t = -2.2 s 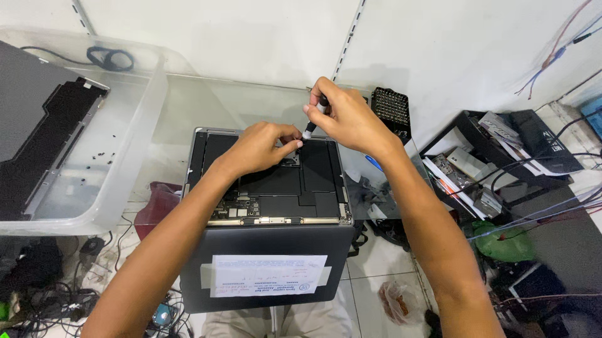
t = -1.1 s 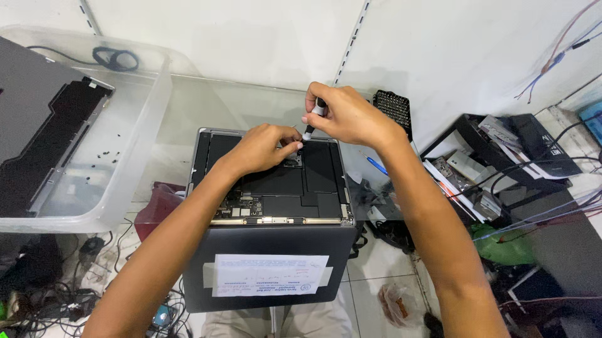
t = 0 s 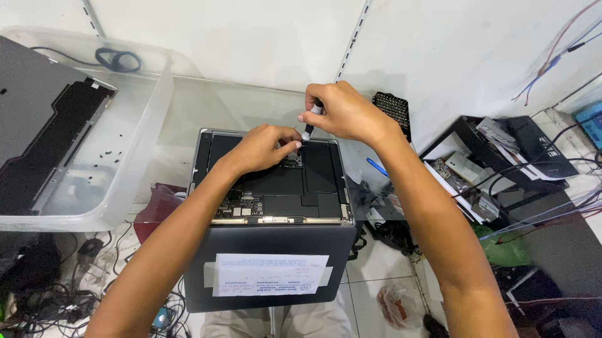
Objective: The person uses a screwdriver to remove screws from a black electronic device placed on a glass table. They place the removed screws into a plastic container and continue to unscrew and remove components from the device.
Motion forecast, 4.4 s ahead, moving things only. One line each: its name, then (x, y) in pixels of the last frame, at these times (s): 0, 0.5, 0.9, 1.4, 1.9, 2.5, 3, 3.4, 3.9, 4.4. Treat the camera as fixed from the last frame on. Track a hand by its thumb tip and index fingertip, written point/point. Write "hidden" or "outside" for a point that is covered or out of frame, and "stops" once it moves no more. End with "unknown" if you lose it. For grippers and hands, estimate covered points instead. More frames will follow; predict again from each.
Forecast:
left hand: (295, 143)/(299, 145) (292, 143)/(299, 147) (296, 147)/(299, 147) (294, 151)/(298, 149) (288, 156)/(288, 157) (289, 159)/(288, 158) (291, 160)/(288, 158) (292, 159)/(291, 157) stops

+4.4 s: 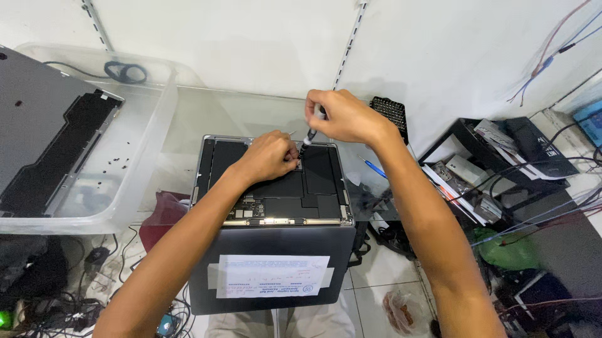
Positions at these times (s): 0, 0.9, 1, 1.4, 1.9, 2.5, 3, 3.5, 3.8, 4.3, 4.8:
black and white precision screwdriver: (312, 130) (344, 103) (339, 91) (138, 117) (101, 141) (317, 117) (325, 127) (321, 127) (320, 128) (319, 129) (313, 130)
left hand: (296, 163)/(290, 162) (290, 134)/(284, 133) (280, 124)/(274, 123) (91, 134)/(78, 142) (84, 162)/(81, 165) (298, 143)/(298, 140) (307, 150)/(311, 145) (307, 149)/(310, 144) (304, 151)/(307, 147) stops
right hand: (311, 125)/(313, 120) (357, 91)/(355, 88) (353, 75)/(353, 79) (141, 100)/(146, 105) (102, 131)/(107, 127) (314, 109)/(321, 100) (321, 122)/(326, 114) (318, 120)/(324, 113) (316, 122)/(321, 115) (314, 124)/(319, 117) (309, 130)/(313, 125)

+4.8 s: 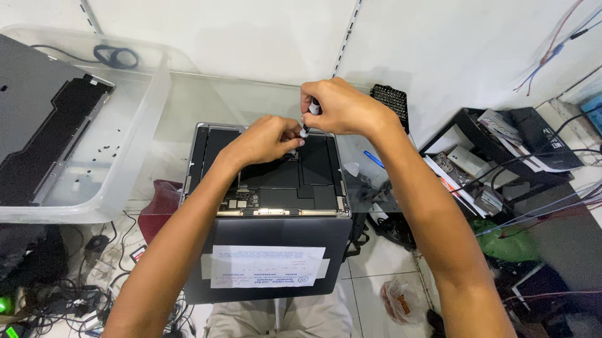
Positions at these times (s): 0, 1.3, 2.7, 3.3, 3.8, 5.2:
black and white precision screwdriver: (309, 118) (306, 121) (311, 123) (312, 122) (313, 121) (96, 111)
left hand: (297, 144)/(301, 138) (292, 149)/(295, 145) (289, 153)/(290, 153) (289, 152)/(289, 152) (289, 153)/(289, 152) (70, 160)/(79, 152)
right hand: (305, 119)/(310, 114) (308, 123)/(306, 115) (304, 113)/(309, 112) (313, 122)/(308, 109) (310, 115)/(314, 112) (89, 90)/(100, 91)

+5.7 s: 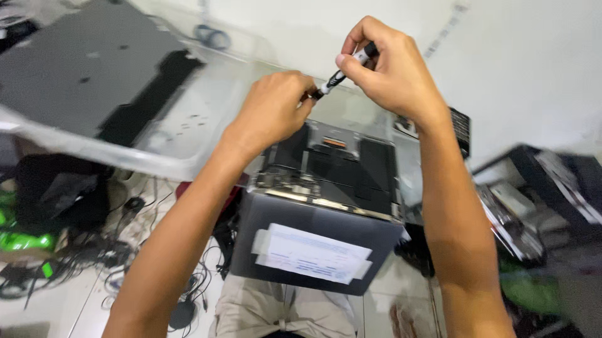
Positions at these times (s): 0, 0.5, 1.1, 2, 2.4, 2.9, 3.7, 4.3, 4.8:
black and white precision screwdriver: (340, 75) (395, 104) (388, 107) (382, 111) stops
left hand: (308, 101)/(305, 102) (366, 125)/(361, 126) (360, 126)/(359, 127) (359, 126)/(358, 128) (367, 127)/(364, 123) (363, 131)/(359, 127) (366, 132)/(358, 124) (364, 131)/(356, 127) (363, 138)/(359, 127)
right hand: (341, 61)/(350, 58) (396, 96)/(401, 94) (390, 99)/(392, 96) (382, 106)/(385, 103) (386, 105)/(381, 103) (372, 101)/(384, 98) (365, 94)/(382, 99) (385, 105)/(380, 95) (376, 92)/(383, 96)

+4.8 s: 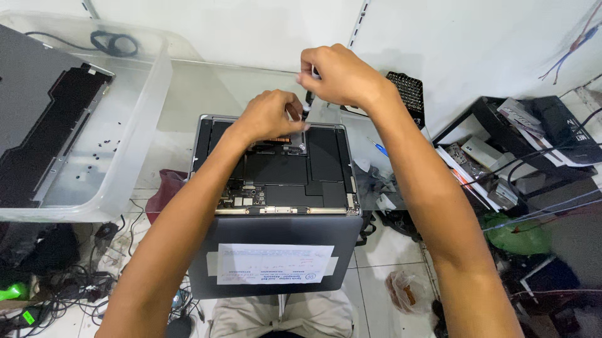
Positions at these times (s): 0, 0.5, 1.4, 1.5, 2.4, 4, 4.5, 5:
black and white precision screwdriver: (309, 97) (313, 97) (320, 96) (321, 95) (251, 58) (311, 118) (315, 117) (373, 115)
left hand: (305, 128)/(300, 117) (284, 121)/(298, 129) (297, 129)/(297, 129) (296, 128)/(297, 128) (121, 99)/(103, 113) unknown
right hand: (301, 78)/(311, 81) (299, 87)/(316, 82) (323, 90)/(321, 87) (325, 87)/(324, 84) (260, 40)/(268, 39) (319, 112)/(319, 105) (326, 109)/(327, 104) (388, 105)/(390, 105)

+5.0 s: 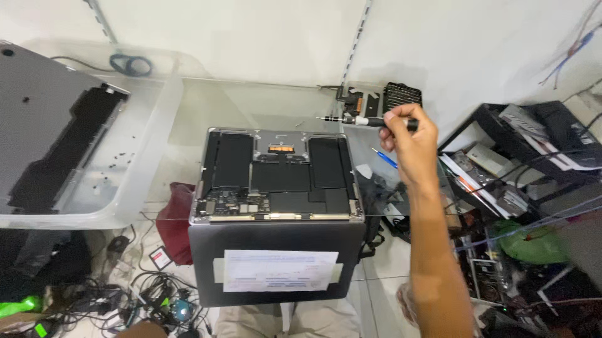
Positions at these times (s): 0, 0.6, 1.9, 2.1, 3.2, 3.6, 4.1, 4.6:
black and white precision screwdriver: (373, 122) (358, 127) (373, 128) (371, 128) (323, 138) (319, 140) (296, 162) (273, 162)
left hand: (231, 156)/(255, 162) (308, 123)/(311, 119) (292, 121)/(290, 124) (299, 108)/(296, 105) (265, 111)/(267, 108) (267, 122)/(268, 116) (249, 186)/(258, 183) (241, 192)/(253, 190)
right hand: (386, 113)/(388, 112) (372, 122)/(372, 123) (387, 127)/(388, 128) (386, 127)/(387, 128) (342, 139)/(341, 136) (335, 140)/(335, 138) (302, 150)/(307, 142) (276, 159)/(278, 149)

